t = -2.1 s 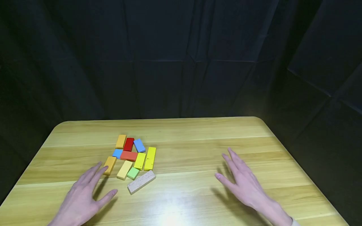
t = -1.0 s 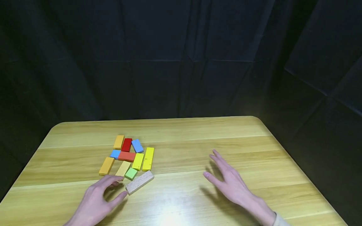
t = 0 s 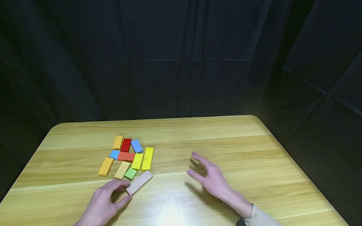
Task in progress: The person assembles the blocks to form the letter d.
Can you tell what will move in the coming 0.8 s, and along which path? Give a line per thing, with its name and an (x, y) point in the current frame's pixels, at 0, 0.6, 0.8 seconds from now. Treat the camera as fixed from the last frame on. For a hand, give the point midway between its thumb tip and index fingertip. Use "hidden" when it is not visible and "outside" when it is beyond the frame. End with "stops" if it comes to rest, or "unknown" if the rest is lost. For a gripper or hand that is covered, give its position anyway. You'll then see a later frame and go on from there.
left hand: (141, 188) (146, 191) (148, 187)
right hand: (196, 160) (181, 159) (177, 159)

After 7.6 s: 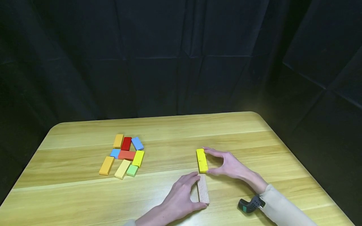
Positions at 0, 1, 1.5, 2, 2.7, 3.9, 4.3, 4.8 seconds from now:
left hand: (209, 186) (209, 185) (209, 183) (209, 184) (209, 184) (208, 182) (196, 178) (175, 173)
right hand: (210, 158) (207, 158) (207, 158) (206, 158) (207, 167) (208, 172) stops

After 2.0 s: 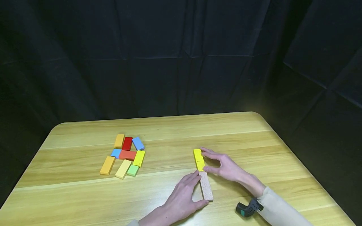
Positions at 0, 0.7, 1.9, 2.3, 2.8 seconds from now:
left hand: (210, 184) (210, 184) (209, 182) (197, 178) (175, 173)
right hand: (207, 158) (208, 167) (208, 172) stops

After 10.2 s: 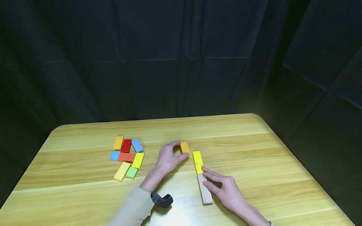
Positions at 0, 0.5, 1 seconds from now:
orange rectangular block: (185, 148) (190, 144) (193, 144)
left hand: (191, 146) (196, 142) (199, 141)

